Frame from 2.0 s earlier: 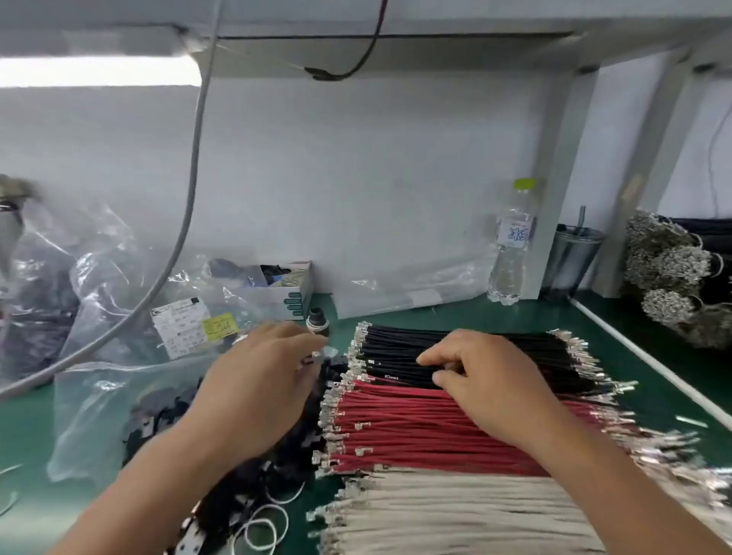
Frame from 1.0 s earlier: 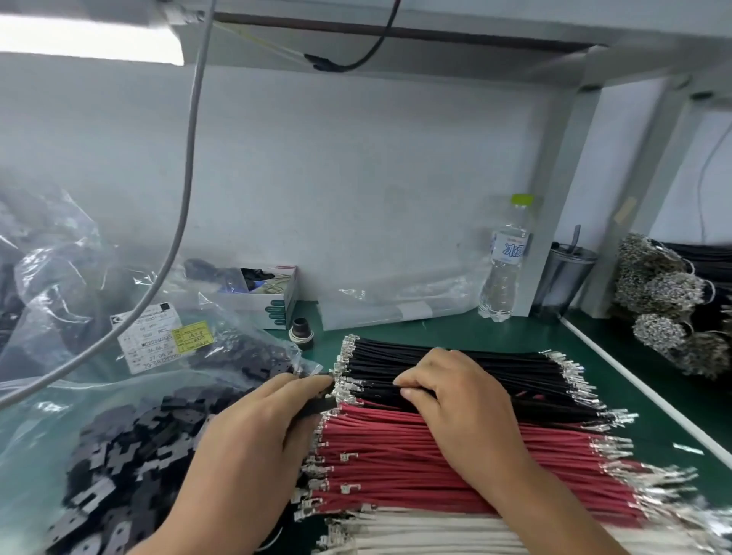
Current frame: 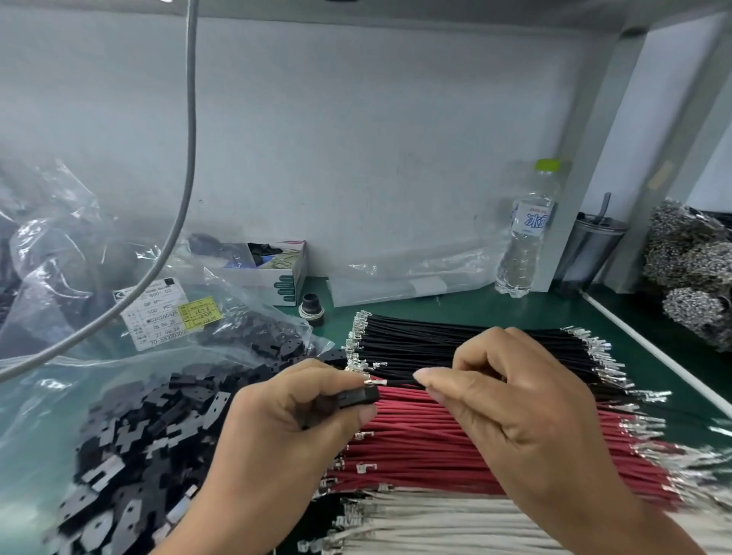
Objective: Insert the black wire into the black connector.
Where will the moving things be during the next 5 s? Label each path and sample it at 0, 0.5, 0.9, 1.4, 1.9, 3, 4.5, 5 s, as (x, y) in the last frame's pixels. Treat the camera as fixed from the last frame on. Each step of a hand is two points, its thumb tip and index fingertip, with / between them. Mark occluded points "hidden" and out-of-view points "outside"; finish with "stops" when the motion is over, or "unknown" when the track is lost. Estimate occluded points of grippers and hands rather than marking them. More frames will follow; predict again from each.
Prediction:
black connector: (356, 396) (356, 404) (356, 411) (360, 412) (366, 418) (341, 375) (374, 409) (376, 406)
black wire: (509, 387) (522, 406) (527, 405) (539, 410) (547, 425) (501, 360) hidden hidden
red wire: hidden hidden hidden hidden hidden (547, 421) (567, 452) (584, 440)
left hand: (374, 419)/(375, 386) (373, 421)/(380, 393) (370, 428)/(383, 406) (380, 433)/(389, 411) (384, 438)/(393, 423) (348, 394)/(355, 357) (366, 411)/(385, 401) (368, 412)/(383, 401)
right hand: (439, 382)/(422, 366) (434, 384)/(425, 389) (425, 399)/(419, 407) (421, 397)/(412, 406) (401, 403)/(404, 414) (425, 394)/(418, 402) (434, 401)/(431, 420) (431, 399)/(428, 417)

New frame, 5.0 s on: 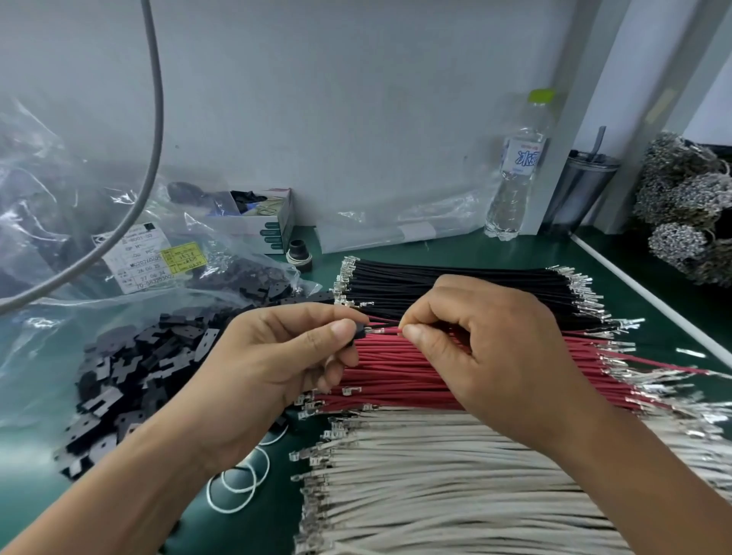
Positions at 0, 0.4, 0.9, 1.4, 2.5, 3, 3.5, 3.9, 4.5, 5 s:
black connector: (356, 332) (352, 328) (360, 320) (355, 333) (330, 324) (345, 321) (353, 334) (359, 343) (346, 344) (312, 241)
red wire: (549, 350) (538, 340) (557, 338) (559, 328) (479, 296) (498, 298) (531, 311) (531, 319) (503, 320) hidden
white wire: hidden hidden hidden hidden (528, 373) hidden (570, 347) (553, 360) (522, 356) hidden
left hand: (347, 335)/(363, 329) (348, 339)/(359, 328) (370, 362)/(374, 310) (374, 351)/(378, 338) (354, 350)/(363, 325) (361, 355)/(370, 325) (371, 361)/(383, 340) (383, 376)/(390, 356) (378, 364)/(384, 356) (303, 271)/(327, 254)
right hand: (408, 323)/(405, 340) (401, 324)/(395, 338) (396, 321)/(391, 334) (394, 331)/(401, 343) (391, 392)/(394, 382) (410, 330)/(405, 341) (410, 337)/(403, 350) (401, 345)/(396, 357) (404, 343)/(403, 357) (476, 285)/(461, 295)

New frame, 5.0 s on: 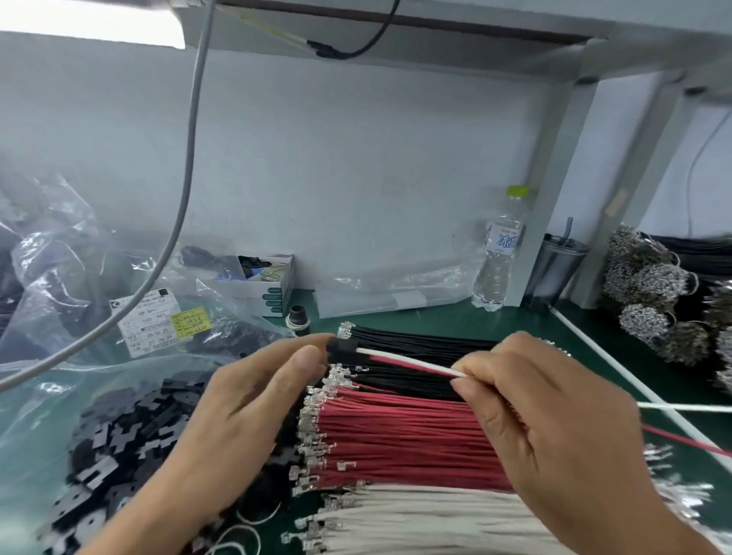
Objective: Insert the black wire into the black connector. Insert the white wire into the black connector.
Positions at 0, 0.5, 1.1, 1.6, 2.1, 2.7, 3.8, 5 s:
black connector: (345, 352) (625, 374) (621, 385) (616, 400) stops
black wire: (503, 383) outside (705, 431) (705, 431) (705, 431) (705, 431) hidden hidden
red wire: (538, 397) outside (664, 424) stops
white wire: (538, 391) outside (663, 425) stops
black connector: hidden hidden (279, 361) (270, 357) (280, 362) (350, 400) (354, 406) (361, 421)
black wire: hidden hidden hidden (472, 351) (516, 301) (517, 418) (514, 424) (521, 444)
left hand: (315, 350)/(335, 332) (224, 447)/(264, 404) (267, 365)/(284, 346) (270, 378)/(286, 349) (292, 372)/(302, 318) (360, 432)/(360, 378) (364, 433)/(366, 395) (373, 439)/(378, 405)
right hand: (467, 371)/(454, 375) outside/(718, 410) (491, 351)/(476, 343) (391, 333)/(388, 332) (422, 302)/(422, 309) (425, 393)/(417, 388) (423, 411)/(410, 403) (391, 412)/(392, 420)

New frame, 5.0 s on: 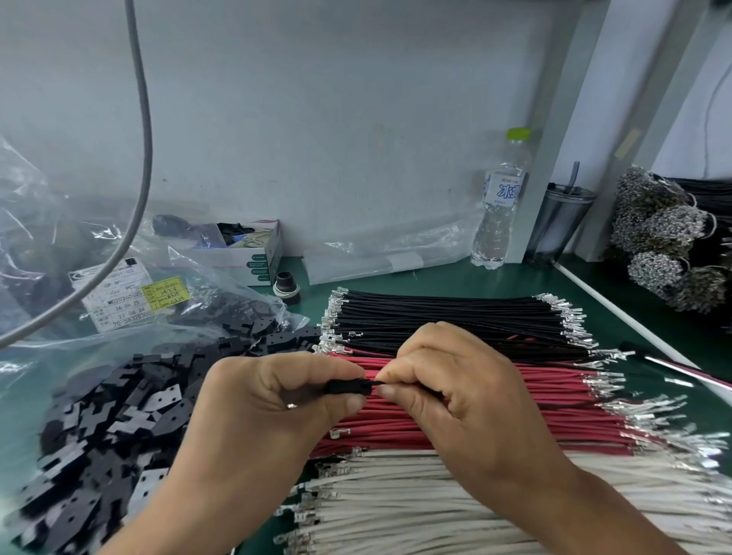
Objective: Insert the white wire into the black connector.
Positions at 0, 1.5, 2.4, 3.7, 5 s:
black connector: (348, 388) (320, 353) (322, 364) (311, 376) (309, 370)
black wire: (526, 403) (472, 349) hidden (465, 393) (458, 378)
red wire: hidden (526, 398) (531, 387) (465, 383) (469, 376)
white wire: hidden hidden hidden (484, 483) (525, 402)
left hand: (362, 406)/(365, 369) (325, 360)/(338, 350) (327, 364)/(340, 355) (337, 382)/(342, 370) (331, 380)/(335, 366)
right hand: (381, 376)/(383, 385) (403, 365)/(388, 366) (407, 357)/(397, 358) (343, 491)/(354, 480) (404, 363)/(392, 360)

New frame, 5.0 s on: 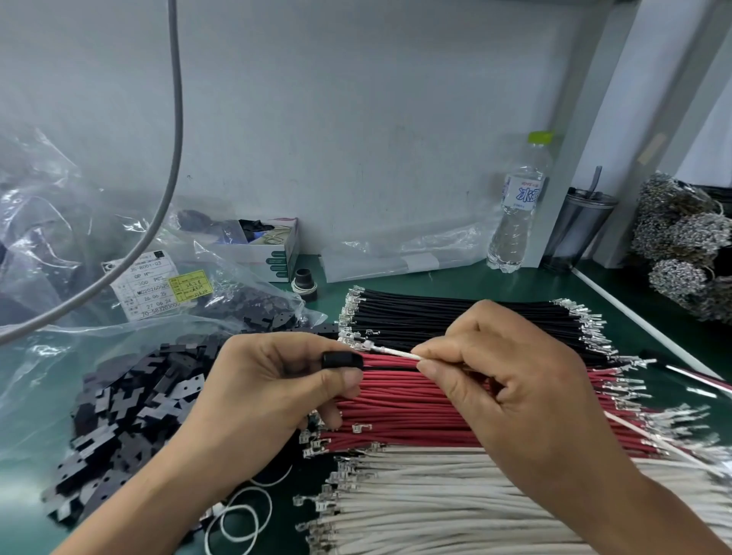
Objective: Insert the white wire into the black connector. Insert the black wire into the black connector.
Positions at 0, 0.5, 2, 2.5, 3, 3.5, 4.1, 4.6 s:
black connector: (341, 360) (345, 364) (345, 223) (648, 364) (657, 373) stops
black wire: (492, 372) (493, 378) (515, 302) outside outside outside hidden hidden
red wire: (503, 371) (505, 377) (521, 300) outside outside (704, 398) stops
white wire: (560, 397) (562, 401) (521, 296) outside outside (703, 400) stops
black connector: hidden hidden hidden hidden (284, 378) (299, 339) (301, 341) (338, 364)
black wire: hidden hidden hidden hidden hidden (503, 315) (560, 249) (523, 358)
left hand: (354, 374)/(358, 360) (362, 381)/(368, 368) (298, 323)/(305, 285) (285, 477)/(306, 412) (271, 400)/(271, 362) (306, 339)/(322, 321) (310, 353)/(322, 325) (348, 378)/(367, 360)
right hand: (427, 359)/(415, 357) (419, 366)/(410, 364) (491, 289)/(478, 279) outside/(726, 402) outside (403, 308)/(398, 293) (448, 227)/(433, 217) (444, 343)/(445, 337)

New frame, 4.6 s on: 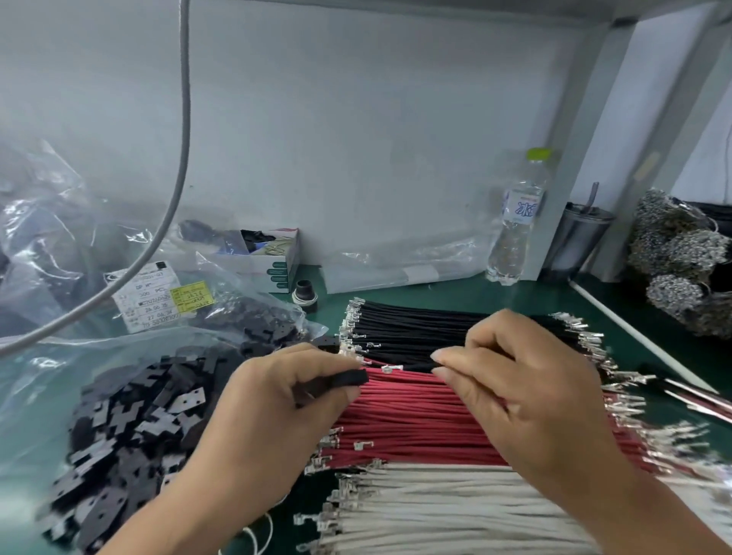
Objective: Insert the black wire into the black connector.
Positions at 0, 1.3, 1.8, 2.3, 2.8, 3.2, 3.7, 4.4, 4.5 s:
black connector: (341, 379) (350, 400) (352, 405) (362, 408) (364, 408) (331, 376) (352, 370) (363, 384) (361, 388)
black wire: (526, 375) (520, 397) (522, 407) (542, 411) (541, 412) (492, 377) (503, 377) (513, 386) (512, 386)
red wire: hidden hidden hidden hidden hidden (523, 444) (555, 420) stops
left hand: (350, 393)/(370, 375) (366, 414)/(382, 393) (374, 418)/(390, 395) (382, 421)/(392, 398) (385, 420)/(395, 404) (354, 381)/(360, 354) (353, 381)/(363, 351) (366, 377)/(372, 376) (361, 377)/(371, 378)
right hand: (448, 358)/(447, 353) (424, 394)/(420, 401) (418, 398)/(415, 412) (410, 399)/(399, 407) (403, 399)/(401, 411) (395, 448)/(401, 443) (428, 379)/(411, 370) stops

